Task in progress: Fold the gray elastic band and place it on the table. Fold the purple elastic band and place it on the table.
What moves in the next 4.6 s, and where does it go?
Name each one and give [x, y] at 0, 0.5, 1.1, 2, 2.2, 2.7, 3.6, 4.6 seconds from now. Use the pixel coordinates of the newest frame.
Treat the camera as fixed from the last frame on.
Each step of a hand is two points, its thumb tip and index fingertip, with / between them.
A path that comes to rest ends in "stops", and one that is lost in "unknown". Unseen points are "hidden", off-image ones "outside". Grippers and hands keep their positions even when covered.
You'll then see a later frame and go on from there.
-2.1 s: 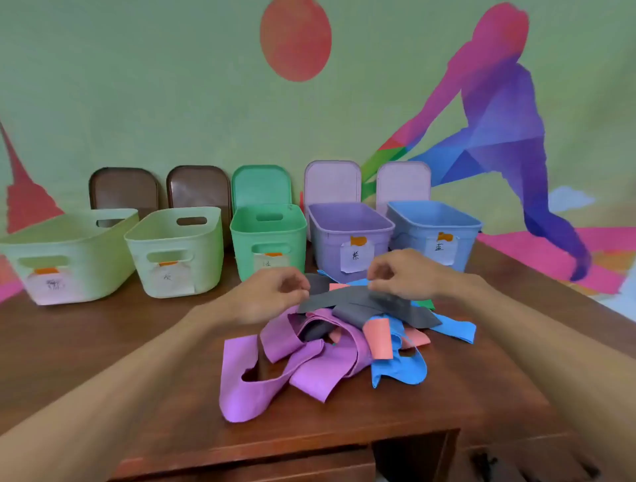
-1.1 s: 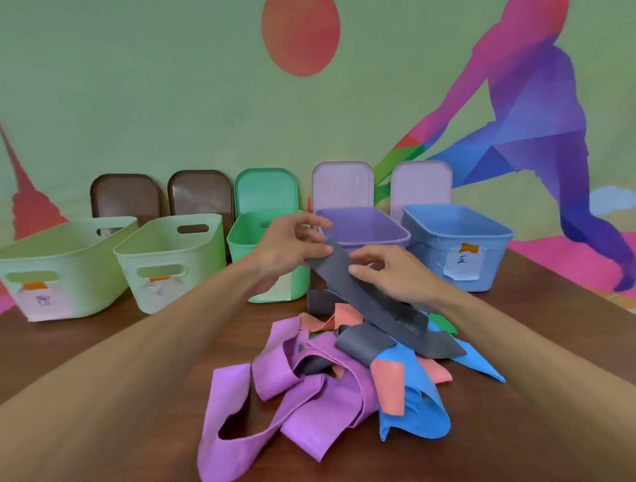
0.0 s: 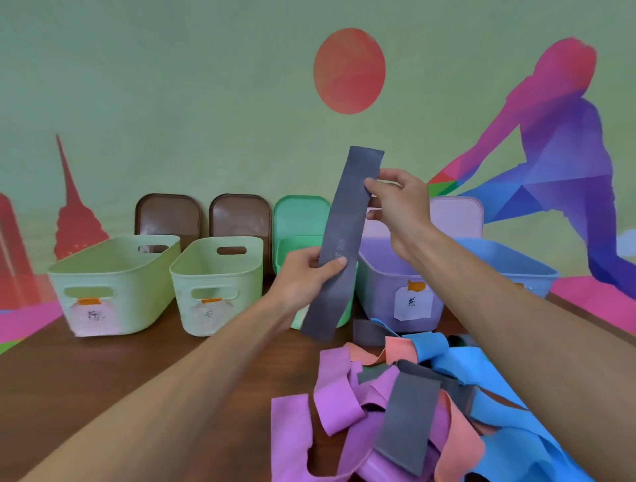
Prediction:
gray elastic band: [343, 241] [207, 369] [204, 428] [198, 423] stops
purple elastic band: [293, 457] [293, 457] [293, 457] outside [304, 470] [337, 380] [255, 399] [259, 449]
left hand: [344, 257]/[348, 259] [204, 358]/[206, 369] [201, 437]/[200, 434] [254, 401]/[257, 406] [259, 386]/[257, 410] [318, 359]/[314, 365] [264, 366]/[271, 360] [265, 448]/[267, 415]
right hand: [368, 183]/[371, 177] [261, 283]/[268, 278] [231, 359]/[243, 358] [284, 419]/[283, 398] [281, 378]/[283, 365] [303, 251]/[310, 246] [307, 244]/[298, 235] [291, 338]/[284, 338]

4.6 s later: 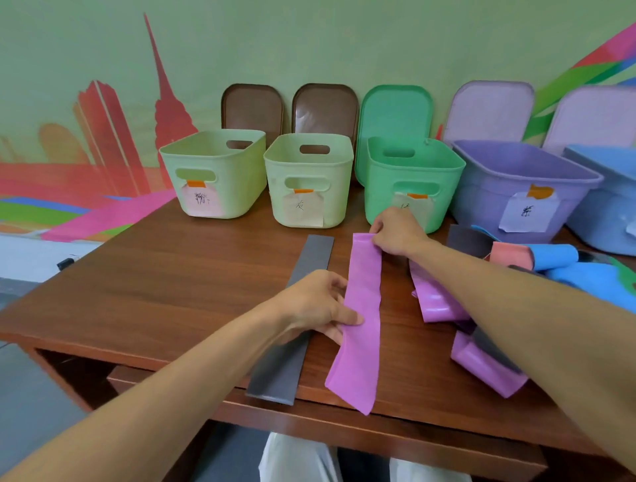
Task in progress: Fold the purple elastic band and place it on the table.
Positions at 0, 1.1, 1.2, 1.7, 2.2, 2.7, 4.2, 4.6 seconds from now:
purple elastic band: [362, 318] [364, 331] stops
purple elastic band: [437, 298] [441, 292] [448, 293] [471, 258] [515, 199] [421, 202] [357, 309] [359, 311]
left hand: [365, 319]/[363, 295] [416, 267]/[418, 286] [424, 271]/[423, 284] [459, 282]/[431, 264] [461, 231]/[446, 250] [412, 183]/[413, 208] [366, 310]/[357, 310] [361, 338]/[354, 317]
right hand: [379, 237]/[371, 237] [421, 256]/[420, 253] [419, 260]/[418, 253] [445, 208]/[449, 201] [540, 121]/[551, 123] [473, 141]/[481, 127] [374, 239]/[376, 232] [372, 241]/[372, 238]

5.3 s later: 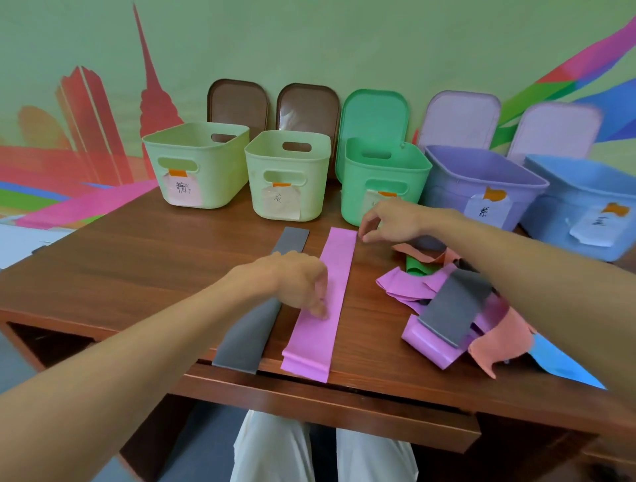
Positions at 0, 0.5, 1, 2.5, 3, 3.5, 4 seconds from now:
purple elastic band: [405, 284] [405, 284] [419, 283] [466, 164] [453, 149] [349, 213] [328, 287]
left hand: [332, 313]/[327, 294] [395, 277]/[391, 282] [407, 273]/[407, 270] [478, 160]/[468, 168] [441, 157]/[442, 164] [358, 180]/[358, 195] [330, 274]/[333, 281]
right hand: [361, 237]/[358, 236] [398, 252]/[394, 253] [412, 238]/[418, 260] [494, 68]/[504, 70] [529, 57]/[534, 57] [417, 141]/[417, 134] [359, 212]/[365, 209]

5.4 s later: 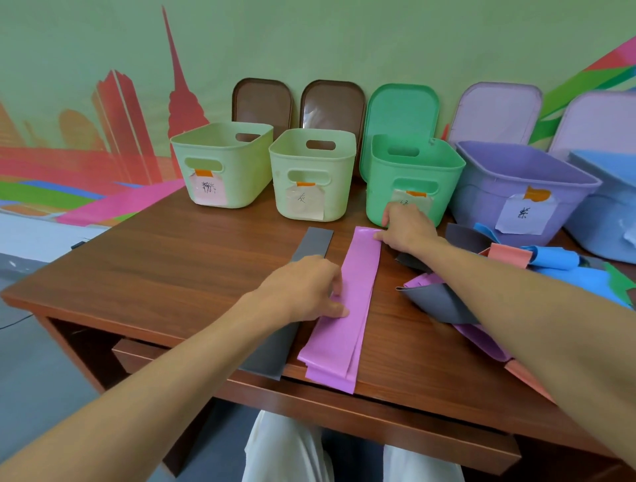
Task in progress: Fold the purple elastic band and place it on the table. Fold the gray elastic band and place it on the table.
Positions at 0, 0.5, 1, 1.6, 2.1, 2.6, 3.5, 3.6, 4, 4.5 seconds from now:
gray elastic band: [442, 302] [455, 304] [447, 280] [501, 218] [505, 187] [454, 158] [296, 278] [299, 278] [299, 289] [299, 294]
left hand: [350, 310]/[344, 293] [418, 301]/[417, 292] [431, 253]/[421, 241] [507, 194]/[481, 199] [509, 210]/[504, 218] [419, 159]/[424, 176] [273, 284]/[270, 285] [279, 285]/[273, 287] [280, 294]/[273, 289] [282, 300]/[275, 292]
right hand: [375, 232]/[385, 223] [428, 236]/[428, 238] [438, 247]/[433, 257] [522, 158]/[523, 162] [576, 75]/[577, 75] [539, 91]/[545, 85] [327, 217]/[335, 212] [324, 224]/[332, 219] [320, 233]/[328, 227] [325, 232]/[320, 232]

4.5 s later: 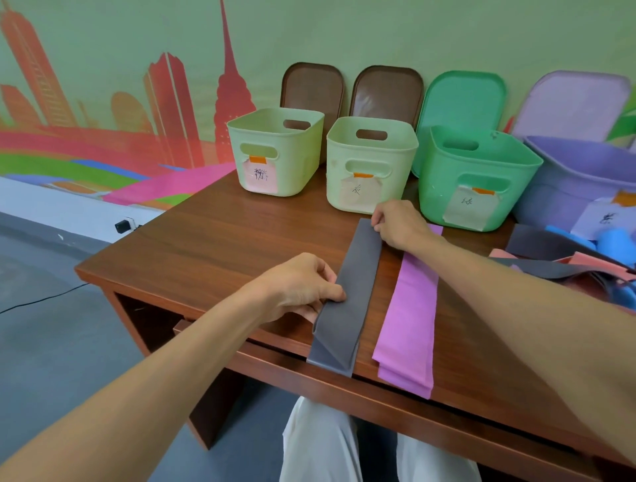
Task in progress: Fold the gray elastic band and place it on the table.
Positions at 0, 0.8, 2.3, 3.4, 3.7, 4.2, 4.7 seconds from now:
gray elastic band: [353, 288] [326, 365] stops
gray elastic band: [542, 268] [542, 268] [518, 269] [614, 217] outside outside [481, 130]
left hand: [346, 295]/[339, 287] [385, 255]/[381, 261] [477, 243]/[469, 250] [601, 105]/[594, 106] outside outside [502, 110]/[475, 146]
right hand: [380, 226]/[374, 226] [419, 214]/[413, 217] [509, 232]/[511, 231] [621, 125]/[635, 104] outside outside outside

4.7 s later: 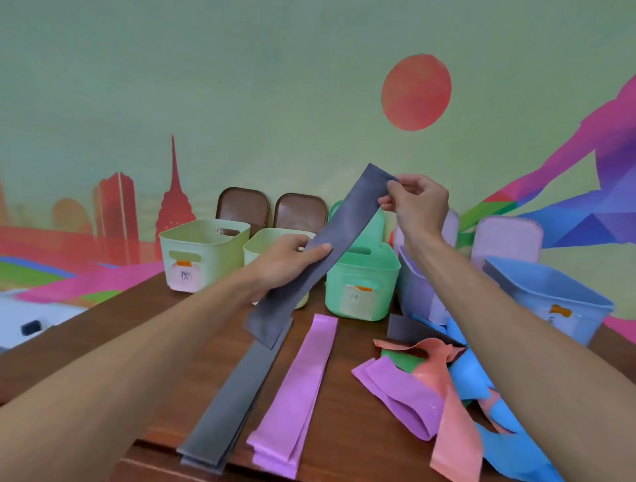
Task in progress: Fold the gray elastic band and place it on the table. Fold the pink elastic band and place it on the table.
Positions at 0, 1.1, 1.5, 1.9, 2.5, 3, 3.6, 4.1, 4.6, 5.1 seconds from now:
gray elastic band: [323, 253] [250, 372] [247, 378] [251, 376] [248, 379] [246, 379] [253, 371] stops
pink elastic band: [432, 353] [432, 353] [432, 353] [432, 353] [432, 353] [432, 353] [432, 353] [432, 353] [429, 363] [445, 328]
left hand: [331, 242]/[322, 263] [251, 372]/[243, 376] [247, 381]/[240, 380] [238, 393]/[238, 386] [232, 413]/[211, 402] [232, 395]/[224, 411] [246, 392]/[234, 402] [372, 346]/[377, 344] [385, 331]/[395, 332] [386, 329]/[396, 340]
right hand: [394, 186]/[393, 182] [288, 312]/[290, 314] [287, 315]/[288, 317] [288, 315]/[294, 316] [291, 314]/[290, 307] [274, 322]/[273, 332] [294, 313]/[288, 313] [401, 312]/[398, 315] [410, 348]/[406, 343] [452, 305]/[452, 304]

